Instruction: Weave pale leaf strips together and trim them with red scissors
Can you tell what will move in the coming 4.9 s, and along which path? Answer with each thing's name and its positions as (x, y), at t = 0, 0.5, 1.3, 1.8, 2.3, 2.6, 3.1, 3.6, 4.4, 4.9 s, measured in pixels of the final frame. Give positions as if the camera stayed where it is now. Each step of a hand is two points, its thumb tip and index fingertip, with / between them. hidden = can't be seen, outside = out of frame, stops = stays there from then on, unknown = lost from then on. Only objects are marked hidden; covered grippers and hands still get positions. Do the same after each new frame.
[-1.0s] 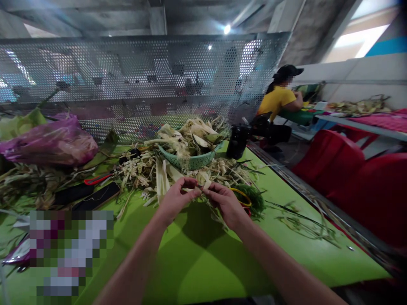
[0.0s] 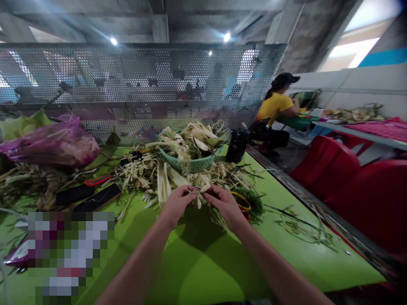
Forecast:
woven pale leaf strips: (200, 193) (200, 193) (194, 188) (184, 183) (184, 179) (181, 177) (180, 176) (182, 176) (186, 178) (186, 177)
red scissors with yellow inner handle: (240, 203) (240, 203) (240, 203) (221, 205) (223, 201) (239, 198) (228, 196) (220, 196) (215, 198) (234, 189)
left hand: (201, 192)/(199, 193) (199, 196)/(198, 196) (194, 191)/(196, 190) (190, 185)/(189, 184) (184, 181)/(182, 182) (181, 179)/(180, 181) (179, 180)/(179, 180) (180, 180)/(179, 180) (185, 184)/(184, 183) (186, 182)/(186, 179)
right hand: (204, 194)/(201, 194) (204, 194)/(204, 196) (196, 187)/(198, 195) (218, 203)/(216, 202) (232, 207)/(223, 193) (231, 201)/(228, 186) (223, 200)/(225, 185) (216, 200)/(217, 185) (210, 202)/(210, 191) (219, 192)/(220, 180)

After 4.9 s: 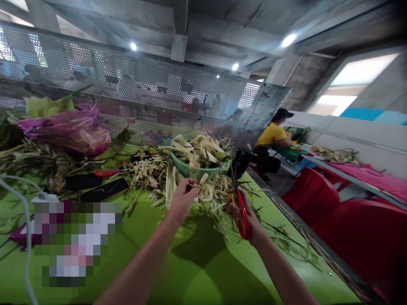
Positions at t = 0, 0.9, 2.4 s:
woven pale leaf strips: (202, 182) (207, 187) (190, 181)
red scissors with yellow inner handle: (239, 202) (232, 189) (217, 201)
left hand: (201, 187)/(201, 185) (205, 195)/(201, 182) (192, 182)/(189, 181)
right hand: (229, 201)/(229, 191) (216, 185)/(220, 178) (206, 201)/(200, 197)

